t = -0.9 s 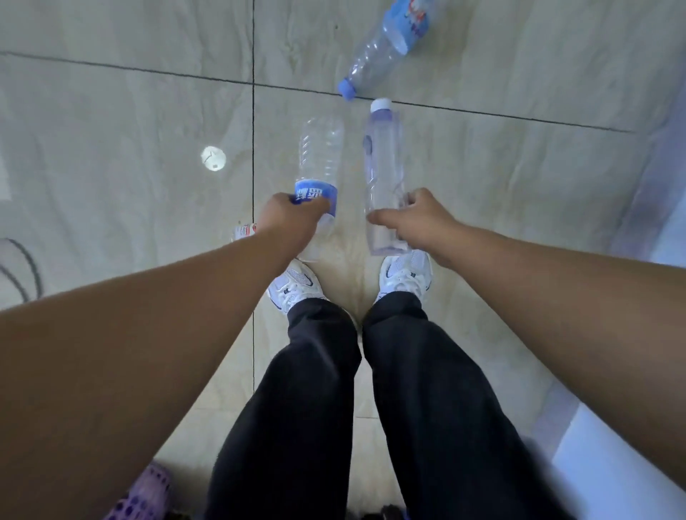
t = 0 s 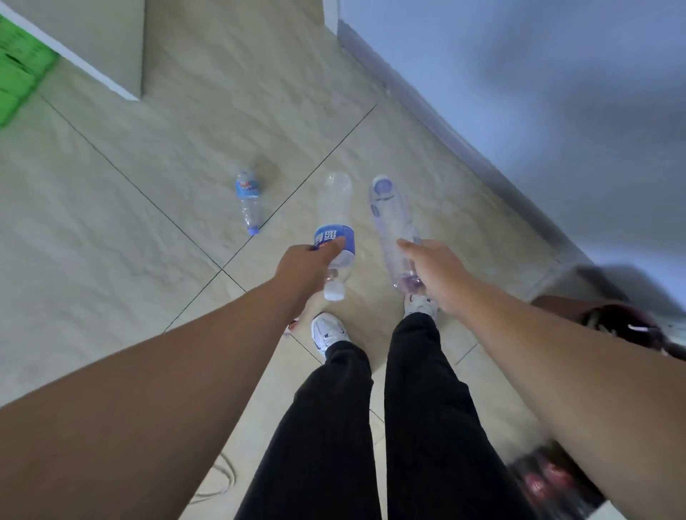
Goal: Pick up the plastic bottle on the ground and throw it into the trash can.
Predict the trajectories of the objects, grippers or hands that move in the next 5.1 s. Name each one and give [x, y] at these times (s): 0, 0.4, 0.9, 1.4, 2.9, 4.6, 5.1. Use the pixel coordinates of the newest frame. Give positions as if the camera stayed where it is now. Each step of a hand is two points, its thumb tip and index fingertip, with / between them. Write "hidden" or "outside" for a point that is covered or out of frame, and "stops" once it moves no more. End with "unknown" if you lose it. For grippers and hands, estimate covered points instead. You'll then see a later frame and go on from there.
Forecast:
clear bottle with dark blue label: [336, 234] [468, 277] [590, 360] [604, 343] hidden hidden hidden
clear unlabeled bottle with white cap: [396, 234] [531, 302] [635, 397] [625, 380] hidden hidden hidden
left hand: [344, 240]/[338, 260] [499, 290]/[473, 300] [642, 377]/[600, 377] [634, 365]/[609, 349] [571, 321]/[541, 281] [265, 336]/[248, 327] [290, 328]/[275, 312]
right hand: [397, 242]/[402, 258] [543, 313]/[536, 317] [661, 410]/[648, 413] [645, 386]/[633, 394] [631, 345]/[643, 336] [245, 244]/[268, 240] unknown

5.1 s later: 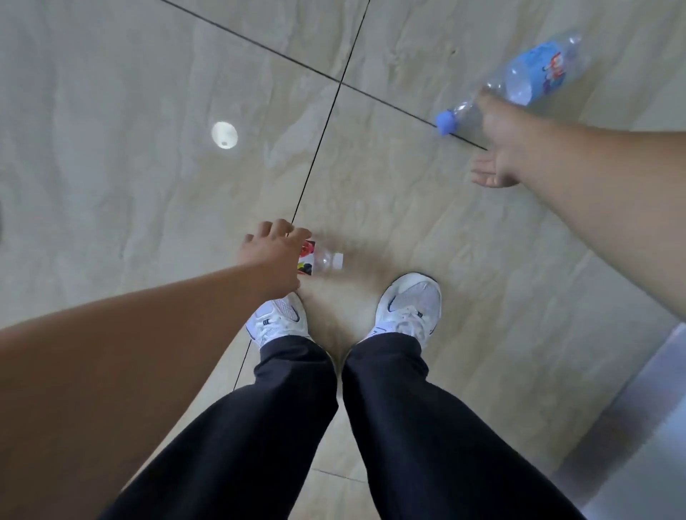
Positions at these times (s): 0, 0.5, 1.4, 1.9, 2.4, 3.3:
bottle with light blue label and blue cap: [514, 83] [454, 140] [683, 407] outside outside outside
small bottle with red fruit label: [308, 257] [303, 217] outside outside outside outside
left hand: [295, 279]/[306, 232] [319, 236]/[292, 229] outside/[675, 430] outside outside outside

